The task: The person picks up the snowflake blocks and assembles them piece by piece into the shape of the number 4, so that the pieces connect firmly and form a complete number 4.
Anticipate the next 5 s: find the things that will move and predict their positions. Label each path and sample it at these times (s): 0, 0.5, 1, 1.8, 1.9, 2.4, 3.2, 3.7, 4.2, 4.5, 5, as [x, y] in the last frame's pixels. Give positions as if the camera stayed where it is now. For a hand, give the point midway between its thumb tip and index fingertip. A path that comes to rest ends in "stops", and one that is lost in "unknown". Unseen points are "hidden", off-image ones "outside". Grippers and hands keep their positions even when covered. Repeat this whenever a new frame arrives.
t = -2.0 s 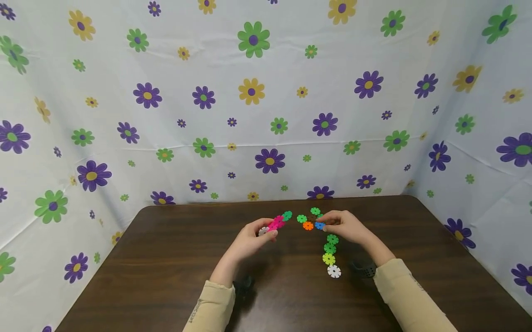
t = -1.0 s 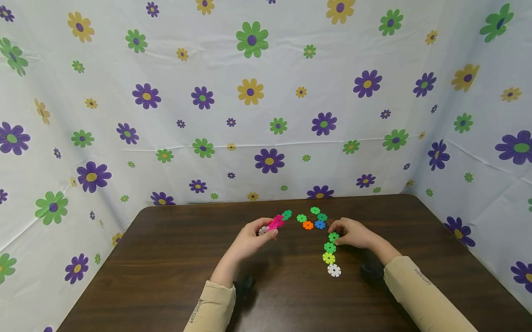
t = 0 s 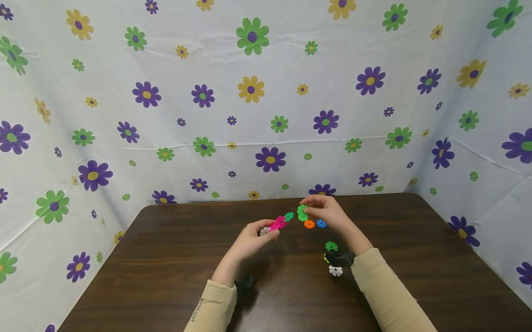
multicolored snowflake block assembly: [279, 223] [280, 223] [280, 224] [277, 223] [277, 223] [279, 224] [281, 225] [282, 235] [277, 229] [274, 224] [271, 212]
green snowflake block: [303, 211] [300, 211] [295, 212] [292, 213] [292, 213] [291, 213] [294, 213] [296, 226] [293, 228] [291, 226] [286, 220]
left hand: [278, 232] [278, 232] [278, 233] [277, 233] [276, 233] [278, 234] [268, 220] [267, 223] [247, 209] [234, 203] [240, 205]
right hand: [303, 208] [300, 207] [295, 209] [293, 209] [293, 209] [292, 209] [294, 209] [297, 226] [294, 227] [291, 225] [286, 220]

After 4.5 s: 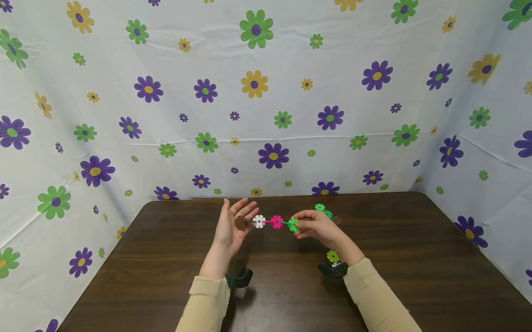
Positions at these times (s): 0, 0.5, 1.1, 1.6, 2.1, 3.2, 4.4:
multicolored snowflake block assembly: [277, 222] [273, 210] [260, 210] [258, 216] stops
green snowflake block: [293, 224] [289, 219] [269, 227] [261, 236] stops
green snowflake block: [334, 246] [334, 246] [334, 246] [334, 246] [334, 246] [334, 246] [292, 226]
left hand: [236, 200] [243, 203] [250, 202] [254, 206] stops
right hand: [294, 224] [289, 219] [270, 227] [262, 238] [269, 233] [333, 247] [293, 225]

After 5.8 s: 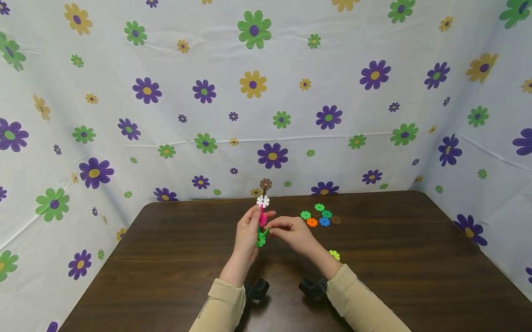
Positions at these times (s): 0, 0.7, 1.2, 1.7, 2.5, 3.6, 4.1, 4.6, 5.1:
yellow snowflake block: [334, 255] [334, 255] [334, 255] [334, 255] [334, 255] [334, 255] [332, 256] [335, 251] [321, 234]
right hand: [267, 231] [264, 227] [262, 230] [262, 230] [264, 226] [331, 254] [331, 257] [334, 253] [321, 236]

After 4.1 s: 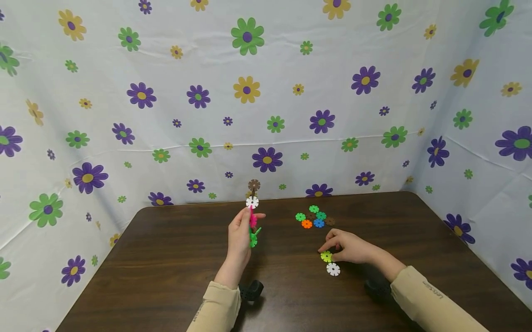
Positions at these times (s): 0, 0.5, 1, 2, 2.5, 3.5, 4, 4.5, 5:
yellow snowflake block: [327, 256] [329, 252] [316, 235] [266, 223] [264, 224] [260, 227] stops
right hand: [326, 258] [328, 254] [316, 237] [267, 221] [265, 223] [261, 225] [261, 223] [267, 220] [298, 231]

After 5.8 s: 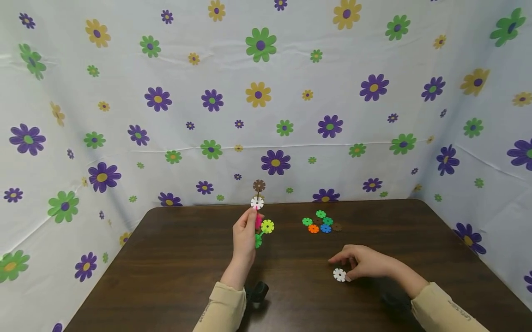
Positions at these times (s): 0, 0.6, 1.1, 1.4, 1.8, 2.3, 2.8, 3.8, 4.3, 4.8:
white snowflake block: [340, 275] [336, 272] [321, 259] [302, 234] [281, 218] [275, 215] [275, 216] [271, 218] stops
right hand: [338, 273] [336, 275] [320, 260] [301, 235] [283, 215] [278, 213] [276, 214] [271, 214] stops

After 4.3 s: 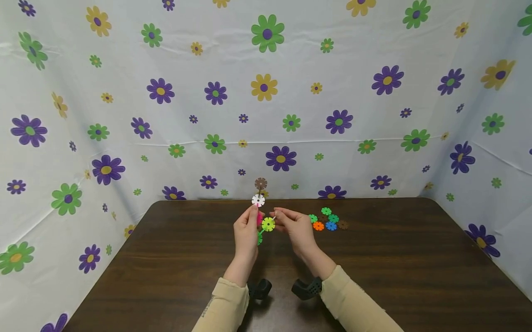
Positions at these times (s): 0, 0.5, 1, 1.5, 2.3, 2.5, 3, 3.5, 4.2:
right hand: [274, 211] [274, 212] [274, 214] [273, 213] [274, 210] [275, 209] [304, 203] [338, 207] [346, 221]

